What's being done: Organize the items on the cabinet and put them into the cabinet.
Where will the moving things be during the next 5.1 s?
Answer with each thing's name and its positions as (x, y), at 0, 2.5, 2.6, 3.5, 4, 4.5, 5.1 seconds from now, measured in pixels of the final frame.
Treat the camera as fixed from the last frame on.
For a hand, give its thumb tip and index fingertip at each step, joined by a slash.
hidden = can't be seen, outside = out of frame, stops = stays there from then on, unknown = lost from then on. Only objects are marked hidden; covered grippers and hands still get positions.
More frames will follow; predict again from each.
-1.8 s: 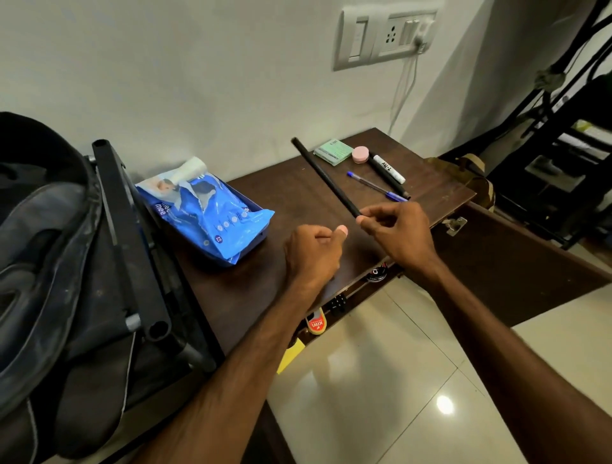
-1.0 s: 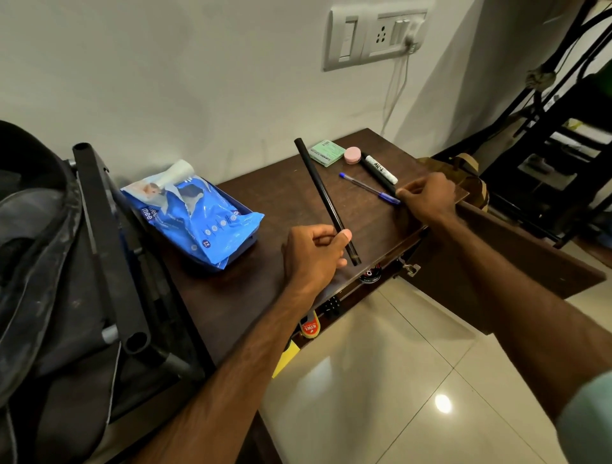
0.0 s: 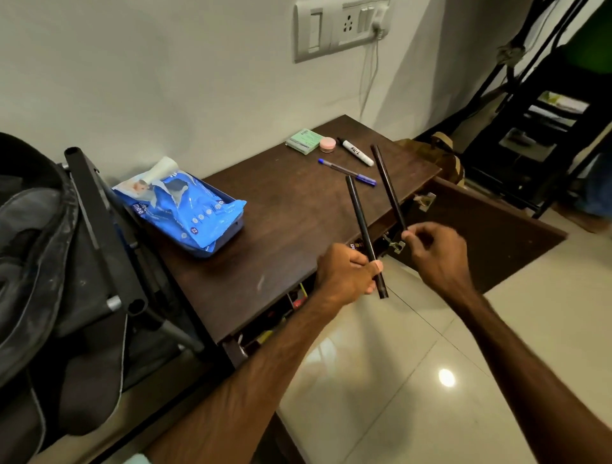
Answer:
black rod: (366, 236) hidden hidden (313, 317) stops
black rod: (390, 190) (322, 304) (324, 304) (322, 309) stops
blue ballpoint pen: (347, 172) (347, 172) (347, 172) (347, 172) (347, 172) (349, 174) (327, 174)
right hand: (407, 233)/(403, 231) (332, 321)/(333, 310) (332, 322)/(334, 309) (355, 333)/(354, 317) (395, 258)/(385, 242) (372, 185)/(374, 183) (347, 215)/(343, 208)

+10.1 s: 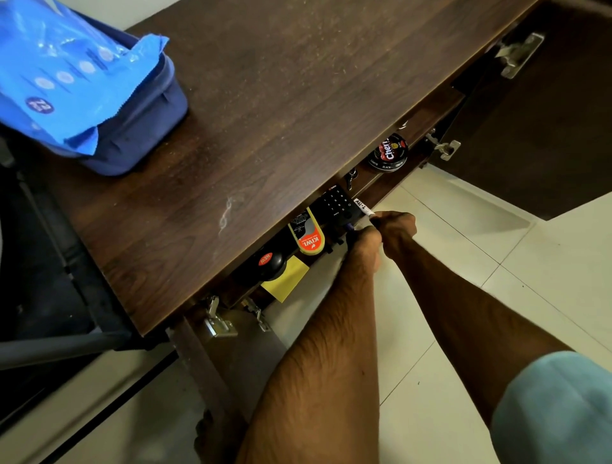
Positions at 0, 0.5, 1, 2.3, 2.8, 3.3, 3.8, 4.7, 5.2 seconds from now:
small pink jar: hidden hidden outside outside outside outside (281, 15) (419, 72) (361, 87)
small green box: hidden outside outside outside outside outside outside (438, 205) (381, 195)

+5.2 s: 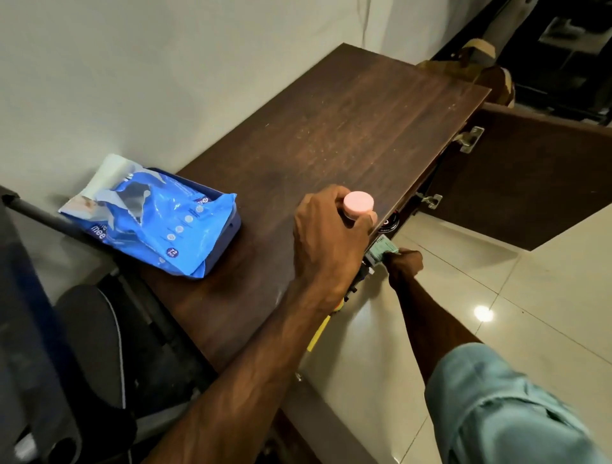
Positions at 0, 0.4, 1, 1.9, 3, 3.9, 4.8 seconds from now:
small pink jar: (358, 206) (368, 211) (400, 224) hidden (408, 181) stops
dark wooden cabinet door: (320, 421) (320, 421) (320, 421) (320, 421) (320, 421) (320, 421) (367, 433)
left hand: (371, 210)/(351, 191) (378, 221)/(360, 197) (430, 248)/(408, 212) (379, 229)/(363, 218) (401, 234)/(386, 222) outside outside
right hand: (388, 254)/(400, 253) (396, 260)/(404, 249) (417, 238)/(417, 214) (421, 183)/(427, 178) (425, 243)/(432, 218) outside outside

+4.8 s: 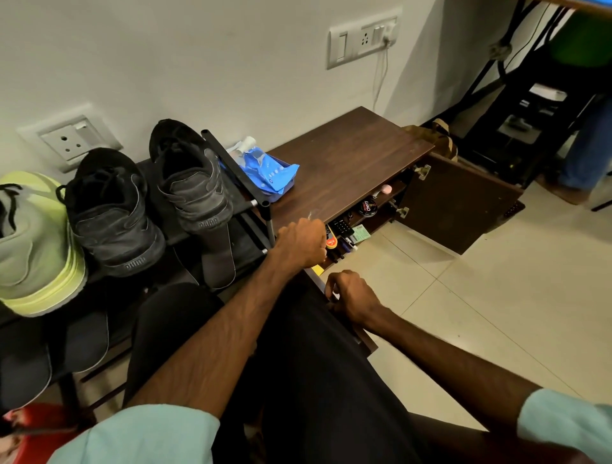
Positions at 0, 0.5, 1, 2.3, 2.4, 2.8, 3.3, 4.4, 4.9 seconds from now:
dark wooden cabinet door: (339, 311) (352, 283) (342, 256) (328, 253) (333, 248) (337, 236) stops
dark wooden cabinet door: (456, 201) (456, 201) (456, 201) (456, 201) (456, 201) (456, 201) (458, 196) (407, 204) (392, 198)
left hand: (322, 247)/(322, 244) (321, 236)/(322, 230) (329, 215)/(328, 210) (340, 208)/(337, 204) (345, 209)/(342, 206) (379, 208)/(380, 202) (393, 207)/(396, 196) (370, 205)/(372, 196) (361, 199)/(361, 193)
right hand: (330, 303)/(331, 296) (356, 256)/(354, 253) (350, 231)/(348, 224) (341, 217)/(347, 207) (350, 218)/(357, 210) (416, 198)/(418, 193) (447, 185)/(466, 162) (416, 179)/(420, 184) (403, 173)/(396, 182)

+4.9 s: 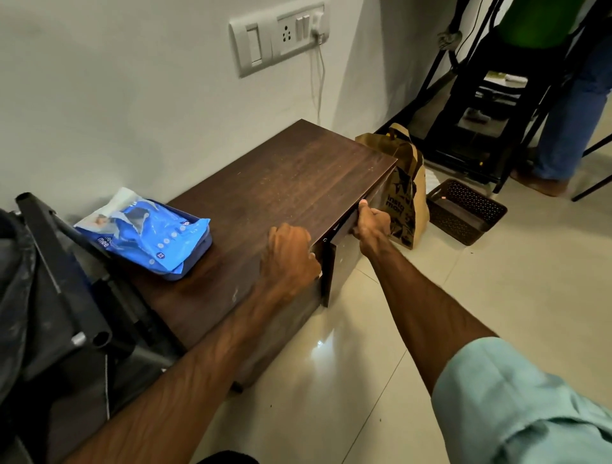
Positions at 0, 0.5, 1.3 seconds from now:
right hand: (362, 201)/(355, 213) (352, 219)/(354, 219) (320, 271)/(316, 261)

